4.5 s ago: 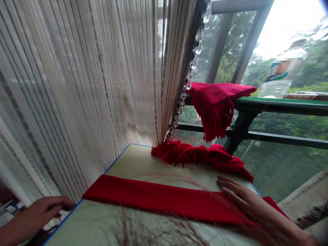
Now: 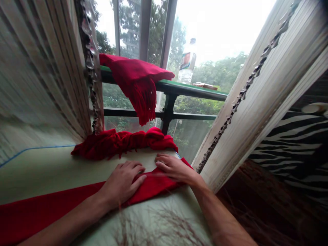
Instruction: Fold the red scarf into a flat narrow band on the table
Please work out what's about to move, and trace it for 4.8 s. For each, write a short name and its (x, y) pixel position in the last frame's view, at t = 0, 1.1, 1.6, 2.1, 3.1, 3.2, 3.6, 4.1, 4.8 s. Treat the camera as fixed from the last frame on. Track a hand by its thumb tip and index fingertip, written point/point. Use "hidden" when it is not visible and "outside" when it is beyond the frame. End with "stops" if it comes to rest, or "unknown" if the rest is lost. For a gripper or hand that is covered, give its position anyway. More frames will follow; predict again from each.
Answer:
long folded red scarf: (105, 194) (107, 199) (87, 205) (90, 204) (93, 207) (91, 210) (87, 210) (86, 211) (85, 212)
left hand: (144, 176)/(146, 170) (156, 192)/(154, 171) (120, 193)/(130, 176) outside/(12, 190) unknown

